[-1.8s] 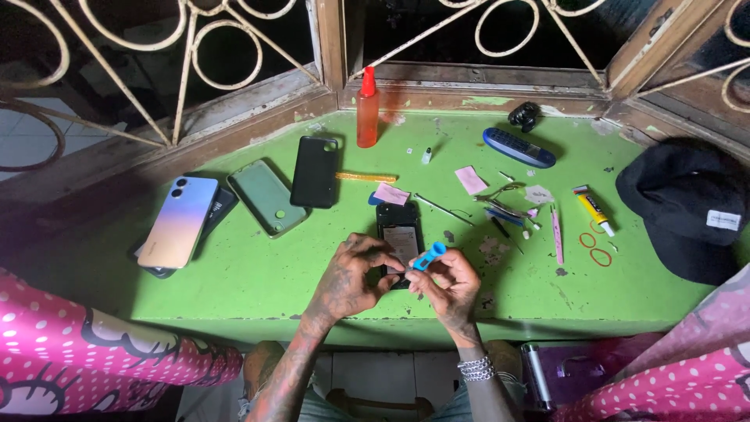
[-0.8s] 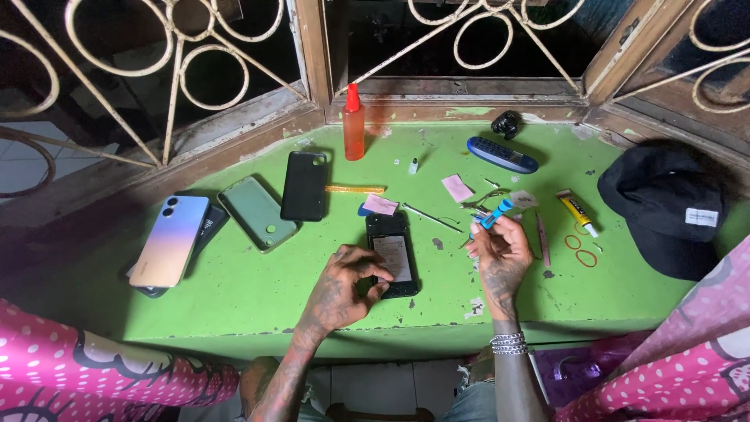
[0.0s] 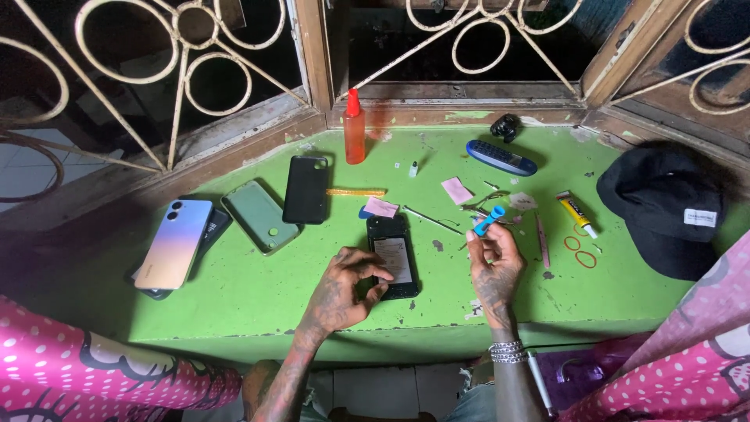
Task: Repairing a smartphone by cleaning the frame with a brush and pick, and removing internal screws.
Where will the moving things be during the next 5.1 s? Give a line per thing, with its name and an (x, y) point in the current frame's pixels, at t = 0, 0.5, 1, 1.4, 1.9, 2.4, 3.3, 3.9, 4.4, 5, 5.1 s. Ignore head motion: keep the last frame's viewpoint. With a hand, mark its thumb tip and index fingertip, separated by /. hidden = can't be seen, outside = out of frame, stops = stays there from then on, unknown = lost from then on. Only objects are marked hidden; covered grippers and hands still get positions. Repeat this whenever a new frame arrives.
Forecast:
blue screwdriver: (484, 225) (483, 227) (447, 245) (434, 259) (400, 256) (395, 257) stops
left hand: (384, 289)/(389, 279) (378, 283)/(388, 280) (372, 278)/(384, 274) (369, 278)/(382, 270) (375, 278)/(381, 273) (377, 280)/(383, 275) (380, 290)/(383, 280) stops
right hand: (469, 233)/(480, 223) (468, 235)/(480, 226) (438, 249)/(442, 235) (431, 263)/(429, 250) (391, 265)/(393, 249) (389, 268)/(389, 249) (384, 267)/(386, 248) stops

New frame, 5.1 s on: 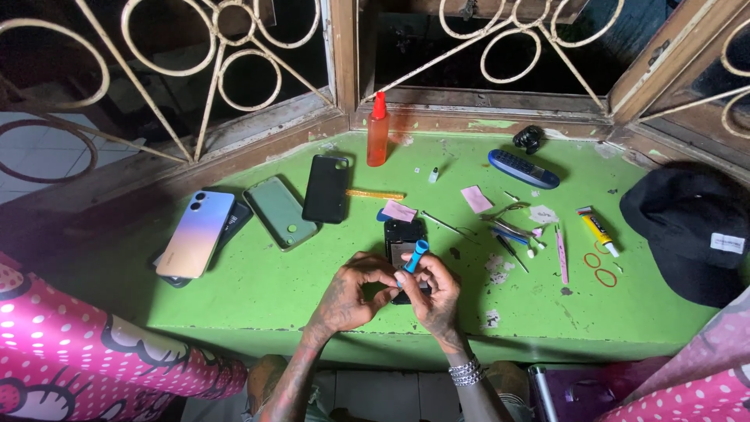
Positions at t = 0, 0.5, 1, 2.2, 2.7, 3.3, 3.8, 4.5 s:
blue screwdriver: (412, 263) (412, 263) (412, 263) (410, 263) (408, 262) (408, 263) (428, 259) (458, 255)
right hand: (399, 273)/(404, 254) (396, 274)/(407, 260) (393, 275)/(408, 260) (398, 274)/(410, 261) (400, 274)/(408, 258) (400, 275)/(408, 257) (422, 268)/(429, 250) (443, 264)/(446, 258)

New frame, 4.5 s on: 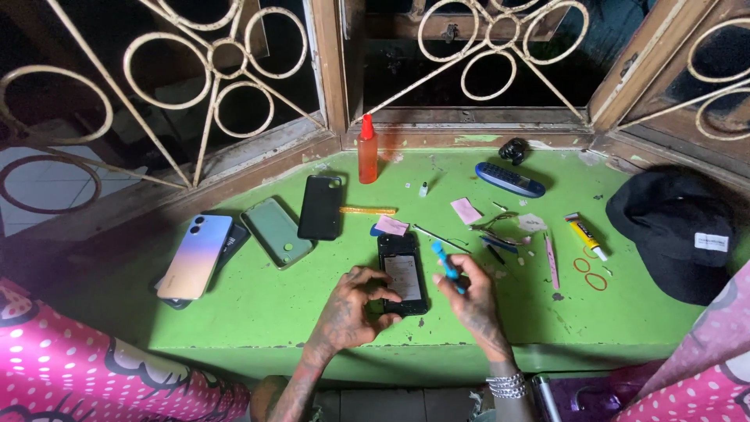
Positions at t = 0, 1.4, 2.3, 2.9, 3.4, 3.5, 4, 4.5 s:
blue screwdriver: (448, 267) (467, 264) stops
opened black smartphone: (402, 274) (404, 275) (400, 273) (396, 275) (391, 275) (390, 274) (387, 279) (388, 285)
left hand: (396, 321)/(398, 302) (399, 314)/(398, 296) (375, 278)/(382, 268) (371, 274)/(373, 256) (366, 266)/(358, 237) (367, 264)/(359, 240) (360, 281)/(346, 253) (389, 289)/(377, 260)
right hand: (434, 277)/(438, 270) (468, 275)/(474, 259) (381, 309)/(418, 270) (387, 306)/(415, 270) (395, 309)/(408, 264) (396, 308)/(408, 264) (410, 306)/(405, 266) (414, 311)/(410, 264)

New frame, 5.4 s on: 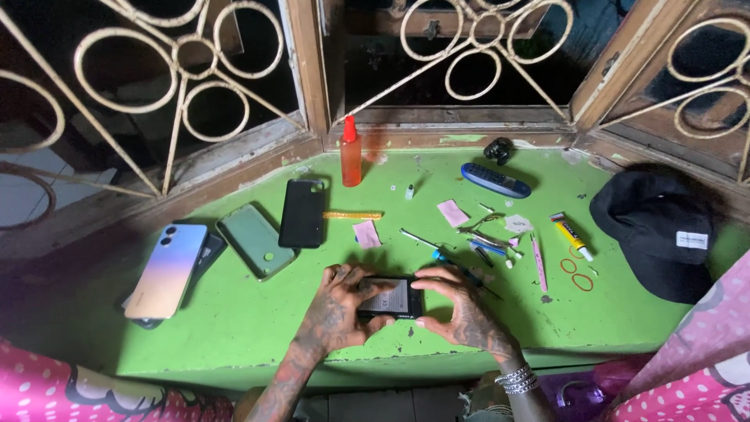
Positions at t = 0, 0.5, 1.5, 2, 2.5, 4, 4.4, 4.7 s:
left hand: (394, 322)/(391, 287) (401, 326)/(404, 293) (342, 268)/(342, 271) (313, 268)/(308, 259) (344, 280)/(335, 268) (340, 273)/(334, 269) (340, 274)/(332, 266) (340, 268)/(331, 248)
right hand: (417, 322)/(411, 287) (414, 322)/(412, 288) (490, 282)/(493, 277) (407, 326)/(417, 277) (379, 252)/(377, 238) (373, 258)/(374, 246) (361, 223)/(361, 207) (370, 223)/(373, 221)

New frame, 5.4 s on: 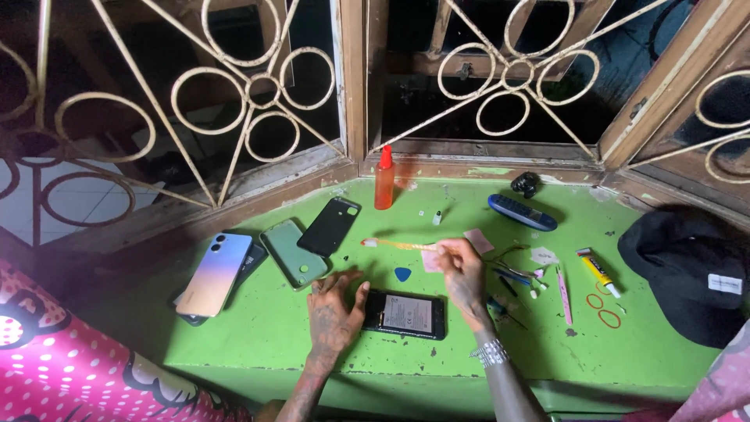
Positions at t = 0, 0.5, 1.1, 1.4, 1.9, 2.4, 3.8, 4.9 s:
orange toothbrush: (409, 246) (413, 264) (418, 267) (423, 278) (432, 278) (430, 275) (412, 259) (402, 252)
tiny clear dropper bottle: (437, 218) (437, 218) (437, 218) (437, 218) (437, 221) hidden (396, 268) (394, 262)
left hand: (368, 288)/(360, 275) (377, 255)/(371, 241) (383, 238)/(382, 228) (417, 239)/(410, 229) (426, 236)/(421, 223) (408, 224)/(412, 213) (400, 276)/(400, 261) (396, 271)/(398, 259)
right hand: (440, 251)/(439, 247) (443, 275)/(440, 269) (428, 280)/(424, 274) (427, 289)/(425, 280) (429, 289)/(427, 277) (432, 288)/(430, 280) (412, 272)/(413, 271) (402, 259)/(406, 258)

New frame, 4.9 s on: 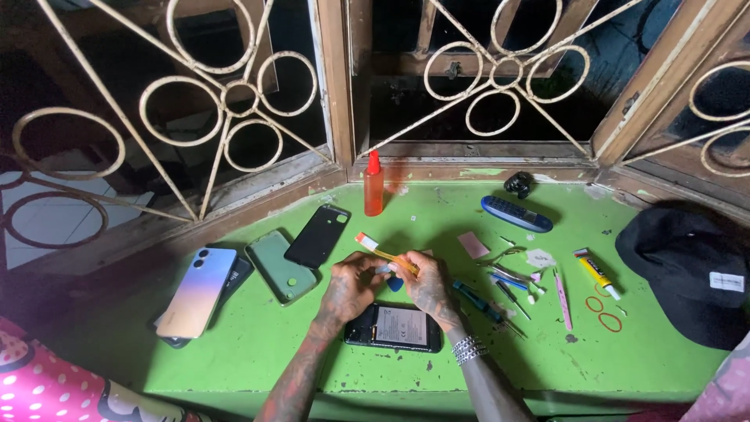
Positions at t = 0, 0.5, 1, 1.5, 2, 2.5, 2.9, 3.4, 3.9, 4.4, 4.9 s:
orange toothbrush: (393, 258) (391, 263) (393, 261) (392, 259) (392, 260) (406, 255) (400, 256) (411, 253) (415, 263) (415, 266) (415, 271)
tiny clear dropper bottle: (384, 270) (383, 270) (385, 271) (384, 270) (384, 271) (377, 266) stops
left hand: (388, 277)/(389, 265) (389, 278)/(388, 268) (390, 278)/(390, 266) (391, 278)/(391, 267) (388, 279)/(390, 265) (383, 275)/(382, 264) (379, 275)/(379, 262) (375, 271)/(375, 258) stops
right hand: (393, 265)/(398, 264) (389, 268)/(397, 265) (393, 268)/(393, 259) (390, 268)/(393, 256) (392, 270)/(396, 261) (410, 268)/(412, 265) (400, 264)/(404, 261) (424, 265)/(420, 256) (425, 279)/(425, 267) (424, 282)/(423, 270) (424, 284)/(422, 277)

